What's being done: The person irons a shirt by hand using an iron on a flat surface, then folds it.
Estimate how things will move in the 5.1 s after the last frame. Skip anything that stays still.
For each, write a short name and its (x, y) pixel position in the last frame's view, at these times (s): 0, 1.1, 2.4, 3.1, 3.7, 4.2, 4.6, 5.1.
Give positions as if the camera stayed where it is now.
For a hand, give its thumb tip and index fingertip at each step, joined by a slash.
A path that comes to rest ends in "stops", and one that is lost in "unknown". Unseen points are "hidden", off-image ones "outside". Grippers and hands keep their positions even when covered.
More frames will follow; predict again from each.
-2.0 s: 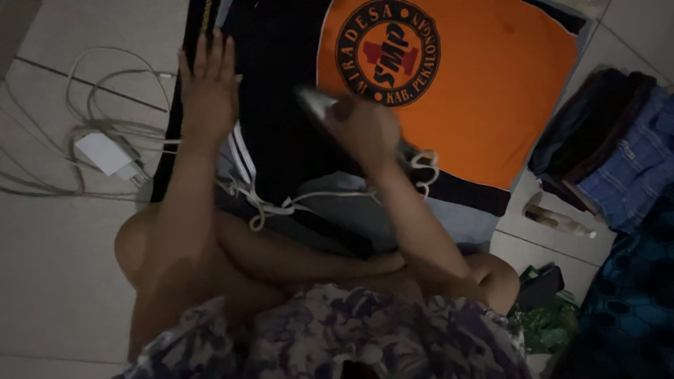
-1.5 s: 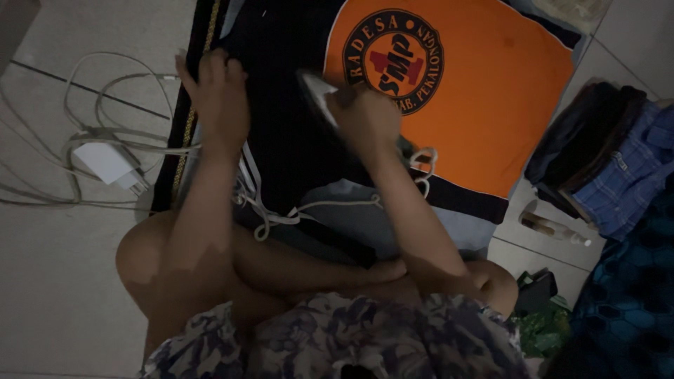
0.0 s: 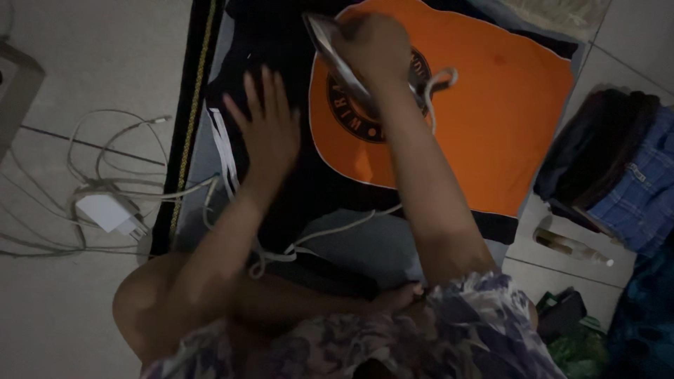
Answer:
electric clothes iron: (353, 65) (348, 13) (472, 228) (465, 289) (478, 285) (505, 270) (530, 265) (549, 262)
left hand: (298, 112)/(274, 79) outside (354, 135)/(344, 98) (358, 234)/(342, 195) (344, 227)/(341, 200) (353, 228)/(346, 198) (355, 227)/(349, 194) (361, 223)/(350, 191)
right hand: (339, 28)/(350, 29) outside (456, 219)/(478, 221) (448, 282)/(470, 277) (457, 273)/(470, 266) (513, 242)/(517, 249) (542, 239)/(548, 249) (563, 237)/(572, 253)

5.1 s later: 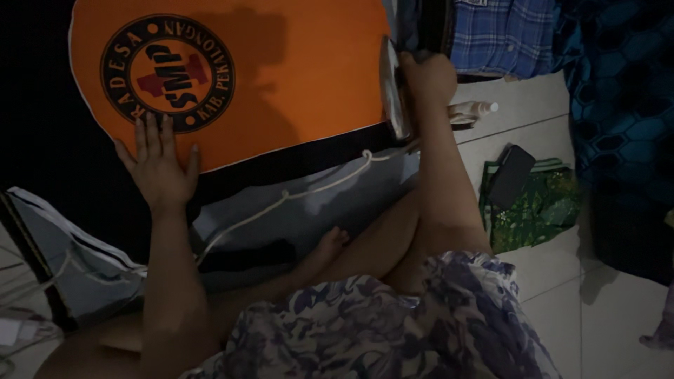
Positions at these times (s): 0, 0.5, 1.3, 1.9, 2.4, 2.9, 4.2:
electric clothes iron: (400, 88) (435, 87) (471, 77) (455, 100) stops
orange and black long-sleeved shirt: (205, 93) (205, 93) (205, 93) (205, 93) (213, 123) (193, 118) (221, 73)
left hand: (194, 143)/(164, 117) (195, 140)/(167, 117) (193, 144)/(163, 120) (198, 181)/(160, 155) (220, 263)/(223, 256) (200, 262)/(194, 256) (112, 113)/(108, 110)
right hand: (401, 57)/(422, 70) (436, 50)/(456, 64) (504, 76)/(492, 77) (465, 121)/(468, 118) (194, 246)/(200, 231) (174, 250)/(174, 239) (334, 11)/(341, 7)

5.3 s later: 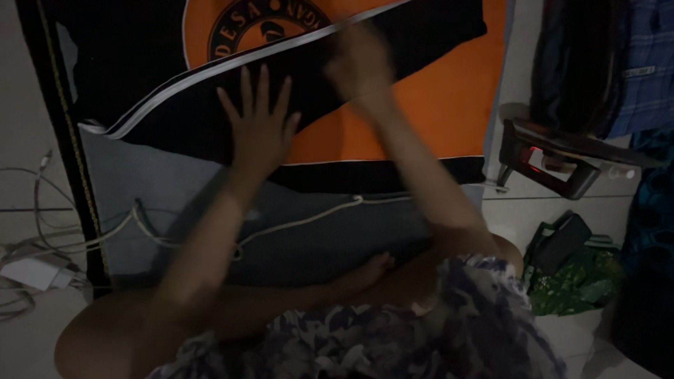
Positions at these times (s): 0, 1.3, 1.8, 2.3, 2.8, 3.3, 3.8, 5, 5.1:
orange and black long-sleeved shirt: (290, 89) (299, 74) (299, 71) (297, 73) (296, 74) (297, 68) (300, 62) stops
left hand: (303, 116)/(287, 78) (314, 125)/(319, 112) (315, 135)/(321, 125) (316, 118)/(316, 102) (344, 116)/(327, 68) (370, 119)/(371, 59) (380, 122)/(390, 73) (369, 83)/(372, 50) (371, 88)/(371, 53)
right hand: (340, 65)/(341, 29) (513, 13)/(503, 19) unknown

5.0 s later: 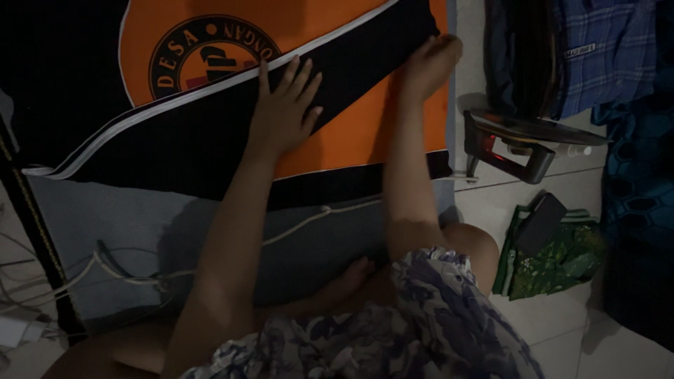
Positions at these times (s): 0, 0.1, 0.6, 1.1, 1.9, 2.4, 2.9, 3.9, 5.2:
left hand: (320, 107)/(318, 75) (322, 111)/(318, 77) (258, 93)/(238, 61) (242, 94)/(221, 84) (298, 112)/(280, 84) (273, 152)/(236, 123) (296, 195)/(246, 153) (322, 200)/(280, 159) outside
right hand: (423, 34)/(428, 36) (377, 46)/(389, 35) (372, 32)/outside (299, 142)/(292, 119) (345, 92)/(364, 66) (373, 138)/(389, 114) (347, 182)/(372, 142) (372, 179)/(397, 146) (389, 265)/(401, 261)

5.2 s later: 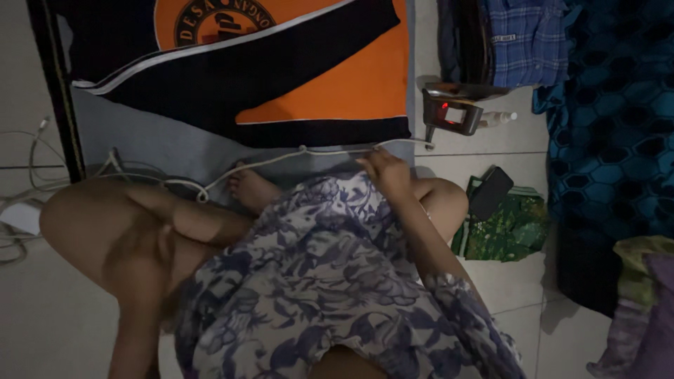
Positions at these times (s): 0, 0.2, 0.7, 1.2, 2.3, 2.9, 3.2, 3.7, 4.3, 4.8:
electric clothes iron: (455, 107) (455, 107) (455, 107) (452, 122) (337, 18) (370, 6) (346, 28) (363, 12) (377, 11) (382, 24)
left hand: (170, 232)/(163, 235) (183, 289)/(165, 296) (167, 326)/(147, 330) (102, 208)/(94, 200) (243, 53)/(226, 22) (236, 46)/(225, 21) (236, 45)/(225, 20) (233, 43)/(221, 19) stops
right hand: (361, 161)/(371, 161) (398, 164)/(403, 166) (437, 154)/(464, 152) (442, 132)/(450, 129) (331, 31)/(331, 10) outside (325, 19)/(345, 22) outside outside outside

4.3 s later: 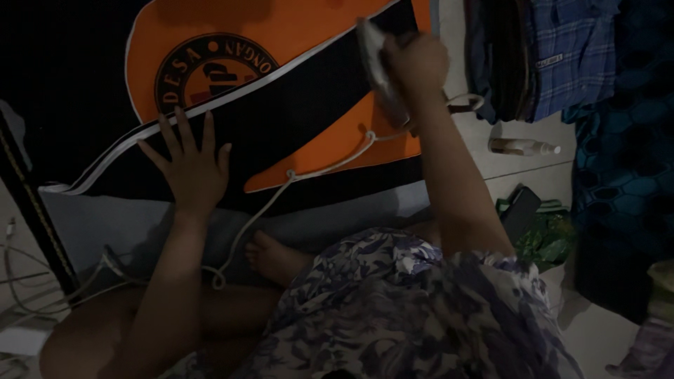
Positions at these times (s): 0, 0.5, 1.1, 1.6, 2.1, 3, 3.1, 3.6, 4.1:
electric clothes iron: (390, 74) (392, 83) (288, 114) (261, 156) (236, 170) (256, 165) (278, 145) (342, 116) (360, 84)
left hand: (226, 143)/(207, 115) (222, 142)/(203, 112) (134, 135)/(129, 135) (126, 136)/(119, 135) (95, 153)/(84, 159) (115, 164)/(115, 136) (147, 158)/(141, 131) (213, 154)/(200, 121) (220, 159)/(200, 117)
right hand: (384, 39)/(396, 53) (386, 50)/(405, 60) (267, 118)/(277, 102) (242, 172)/(258, 149) (213, 184)/(236, 166) (223, 165)/(251, 156) (251, 135)/(277, 131) (322, 106)/(347, 100) (346, 54)/(368, 67)

